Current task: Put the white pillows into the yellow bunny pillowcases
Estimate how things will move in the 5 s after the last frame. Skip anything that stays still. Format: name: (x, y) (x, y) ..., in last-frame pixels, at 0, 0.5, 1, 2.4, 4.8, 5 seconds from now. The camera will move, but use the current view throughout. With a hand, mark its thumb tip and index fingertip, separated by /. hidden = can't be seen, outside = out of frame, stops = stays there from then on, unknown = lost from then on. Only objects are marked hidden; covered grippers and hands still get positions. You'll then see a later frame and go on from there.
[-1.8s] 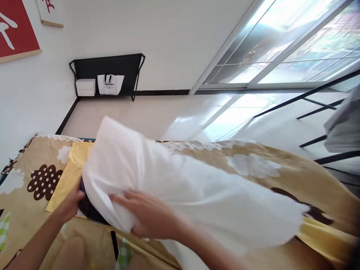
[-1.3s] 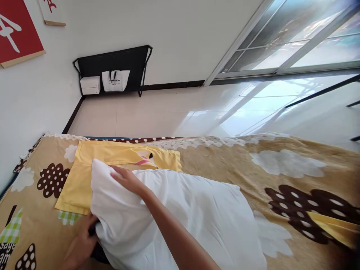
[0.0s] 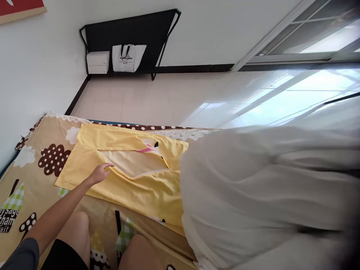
white pillow: (196, 202) (203, 195) (196, 186) (184, 193) (154, 193) (150, 196)
yellow bunny pillowcase: (127, 171) (114, 165) (112, 160) (107, 170) (106, 185) (106, 185)
left hand: (109, 171)/(116, 166) (112, 169)/(113, 168) (105, 147)/(105, 139) (106, 155)/(104, 154) (123, 176)/(126, 173) (146, 162)/(147, 141)

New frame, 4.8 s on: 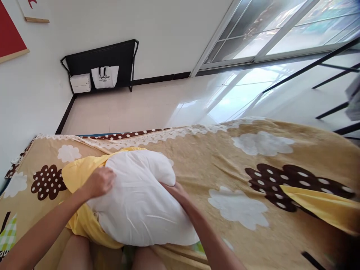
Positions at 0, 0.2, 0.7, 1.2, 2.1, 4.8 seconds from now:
white pillow: (143, 199) (138, 202) (148, 215) (145, 225) (113, 215) hidden
yellow bunny pillowcase: (90, 199) (90, 199) (90, 199) (90, 199) (120, 183) (125, 185)
left hand: (113, 187)/(116, 183) (129, 169)/(126, 151) (122, 185)/(123, 182) (123, 200)/(124, 195) (96, 216)/(114, 209) unknown
right hand: (159, 179)/(159, 177) (148, 191)/(147, 184) (146, 232)/(138, 200) (174, 239)/(170, 228) (135, 184)/(136, 177) (159, 212)/(153, 207)

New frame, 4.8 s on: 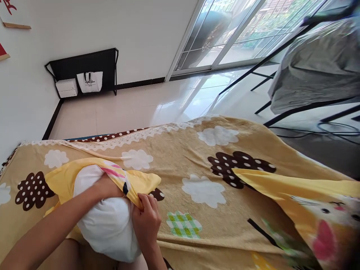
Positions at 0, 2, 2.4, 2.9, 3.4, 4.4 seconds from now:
white pillow: hidden (82, 196) (78, 209) (78, 216) (80, 204) (82, 202)
yellow bunny pillowcase: (104, 180) (35, 184) (43, 202) (57, 198) (50, 200) (65, 208)

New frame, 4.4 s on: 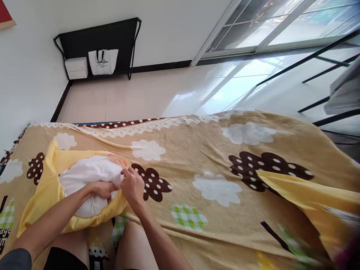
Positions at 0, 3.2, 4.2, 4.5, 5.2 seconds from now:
white pillow: (90, 184) (108, 173) (116, 171) (106, 158) (102, 176)
yellow bunny pillowcase: (73, 187) (106, 186) (112, 186) (107, 187) (96, 187)
left hand: (106, 194)/(110, 198) (72, 168)/(74, 172) (69, 182)/(71, 184) (46, 176)/(45, 183) (130, 181)/(134, 169)

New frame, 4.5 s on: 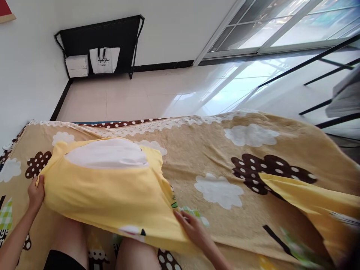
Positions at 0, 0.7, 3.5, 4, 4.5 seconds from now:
white pillow: (107, 157) (102, 176) (110, 166) (111, 172) (109, 170)
yellow bunny pillowcase: (107, 187) (96, 188) (104, 175) (99, 176) (101, 177)
left hand: (45, 176)/(44, 183) (132, 182)/(135, 170) (108, 185)/(110, 177) (146, 190)/(148, 196) (138, 183)/(141, 184)
right hand: (171, 210)/(177, 220) (146, 159)/(146, 156) (155, 154)/(160, 144) (152, 207)/(149, 208) (158, 218)/(160, 221)

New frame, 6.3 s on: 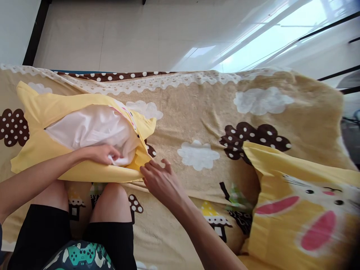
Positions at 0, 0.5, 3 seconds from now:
left hand: (110, 162)/(111, 161) (129, 148)/(133, 150) (99, 132)/(111, 125)
right hand: (145, 174)/(143, 177) (150, 162)/(140, 153) (110, 141)/(107, 140)

